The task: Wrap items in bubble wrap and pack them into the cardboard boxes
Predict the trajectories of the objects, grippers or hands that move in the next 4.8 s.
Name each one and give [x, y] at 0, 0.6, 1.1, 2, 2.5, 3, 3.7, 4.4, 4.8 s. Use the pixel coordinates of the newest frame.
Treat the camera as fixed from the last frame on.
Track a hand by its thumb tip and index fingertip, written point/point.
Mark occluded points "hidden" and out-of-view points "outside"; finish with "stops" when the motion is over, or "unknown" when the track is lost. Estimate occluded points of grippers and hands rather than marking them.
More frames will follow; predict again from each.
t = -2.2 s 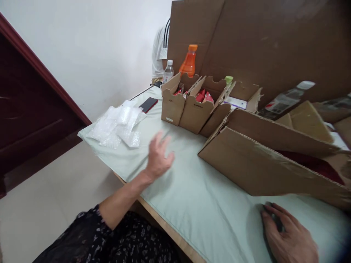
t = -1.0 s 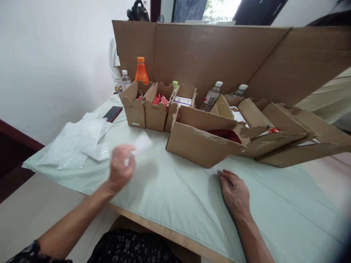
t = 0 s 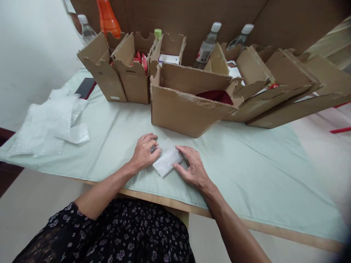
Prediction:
small bubble wrap sheet: [167, 161] [165, 154] [163, 155] [162, 152] [164, 156] [166, 159] [162, 168] [167, 162] [166, 162]
left hand: [157, 149]/[156, 149] [146, 136]/[145, 137] [144, 134]/[138, 142] [144, 140]/[147, 126] [144, 140]/[148, 130] [148, 142]/[151, 139] [130, 166]/[140, 162] [159, 161]/[157, 144] [171, 164]/[170, 145]
right hand: [174, 163]/[174, 147] [188, 158]/[187, 152] [194, 155]/[192, 155] [184, 157]/[184, 158] [186, 155]/[183, 155] [190, 154]/[187, 154] [190, 187]/[188, 182] [184, 157]/[190, 143] [170, 154]/[172, 140]

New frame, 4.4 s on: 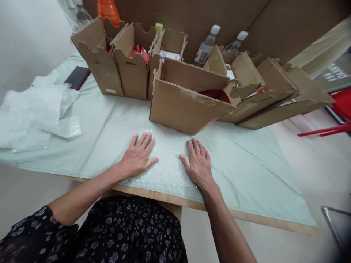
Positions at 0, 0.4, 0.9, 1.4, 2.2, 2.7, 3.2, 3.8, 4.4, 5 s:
small bubble wrap sheet: [166, 159] [165, 158] [166, 159] [165, 157] [170, 146] [171, 147] [171, 148] [172, 146] [170, 144] [168, 143]
left hand: [156, 158]/[155, 140] [169, 161]/[168, 142] [148, 160]/[151, 145] [145, 169]/[149, 153] [144, 141]/[144, 143] [146, 138]/[146, 136] [145, 138]/[147, 133] [159, 148]/[164, 139] [160, 150]/[162, 139] [148, 139]/[148, 131]
right hand: [181, 154]/[187, 141] [168, 150]/[169, 138] [193, 166]/[192, 153] [191, 169]/[185, 167] [194, 161]/[198, 149] [194, 152]/[195, 144] [194, 154]/[194, 145] [183, 154]/[180, 144] [180, 155]/[178, 145] [187, 147]/[190, 140]

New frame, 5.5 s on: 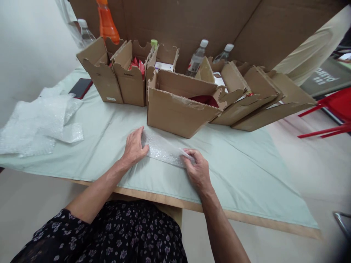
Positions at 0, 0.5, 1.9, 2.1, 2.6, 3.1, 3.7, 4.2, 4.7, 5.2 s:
small bubble wrap sheet: [165, 150] [164, 160] [151, 155] [150, 154] [152, 151] [151, 152] [152, 150] [151, 149] [153, 155] [150, 155]
left hand: [146, 145]/[145, 126] [143, 140]/[145, 128] [148, 183]/[160, 170] [149, 178]/[158, 166] [145, 169]/[151, 167] [142, 166]/[147, 161] [144, 167]/[148, 157] [146, 168]/[151, 166] [147, 161]/[149, 157] [141, 160]/[145, 158]
right hand: [183, 155]/[183, 155] [181, 167]/[184, 151] [154, 186]/[151, 175] [153, 184]/[150, 172] [167, 173]/[170, 156] [160, 164]/[159, 153] [160, 171]/[151, 163] [159, 168]/[153, 165] [161, 166]/[159, 159] [159, 170]/[155, 163]

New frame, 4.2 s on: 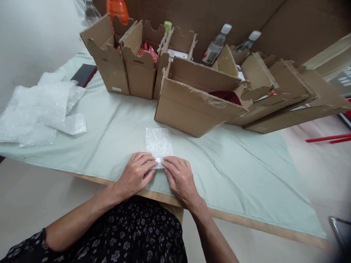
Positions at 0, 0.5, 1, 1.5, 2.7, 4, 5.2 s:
small bubble wrap sheet: [159, 148] [161, 153] [157, 154] [160, 158] [161, 168] [213, 57] [203, 138]
open cardboard box with dark red item: [196, 99] [196, 99] [196, 99] [196, 99] [196, 99] [201, 98] [208, 91]
left hand: [153, 167]/[158, 165] [154, 160]/[157, 155] [147, 158]/[152, 156] [151, 163]/[152, 159] [158, 160]/[157, 139] [172, 102]/[183, 101] [159, 94]/[162, 72]
right hand: [166, 167]/[160, 164] [169, 166]/[167, 158] [166, 169]/[162, 162] [168, 166]/[165, 160] [168, 171]/[168, 156] [223, 63]/[223, 64] [270, 103]/[265, 101]

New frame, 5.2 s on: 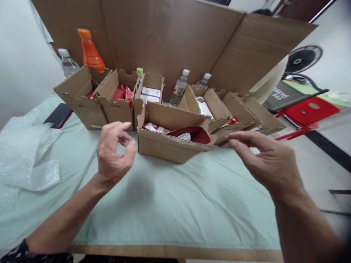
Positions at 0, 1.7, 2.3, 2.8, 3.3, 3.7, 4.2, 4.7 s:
open cardboard box with dark red item: [174, 136] [172, 168] [181, 155] [186, 146] [180, 135] [176, 119] [177, 117] [177, 115]
left hand: [132, 141]/[131, 125] [139, 171]/[140, 149] [159, 164]/[155, 146] [166, 161]/[164, 145] unknown
right hand: [224, 141]/[221, 137] [183, 202]/[196, 176] [185, 188]/[191, 174] [184, 176]/[185, 169] [178, 162]/[181, 159] [177, 144]/[178, 148] [176, 148]/[174, 142] [179, 146]/[178, 139]

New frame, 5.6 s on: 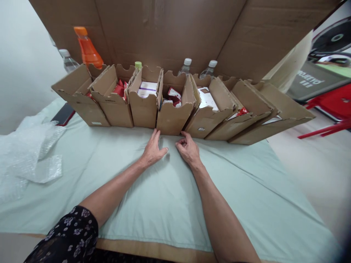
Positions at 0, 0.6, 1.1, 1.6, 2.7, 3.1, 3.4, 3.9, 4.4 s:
long bubble wrap strip: [29, 152] [29, 152] [29, 152] [29, 152] [134, 186] [139, 176] [149, 170] [149, 184] [156, 187]
left hand: [167, 148]/[160, 130] [167, 147]/[162, 129] [157, 184]/[161, 168] [69, 184]/[69, 169] [138, 224]/[146, 217] [135, 221]/[146, 216] [145, 201]/[143, 180] [169, 207]/[175, 203] [166, 207]/[173, 200]
right hand: [177, 143]/[179, 132] [176, 143]/[178, 132] [177, 141]/[177, 138] [176, 144]/[177, 142] [147, 181]/[147, 167] [150, 182]/[151, 168] [154, 182]/[156, 178] [211, 158]/[195, 150] [183, 169]/[182, 159]

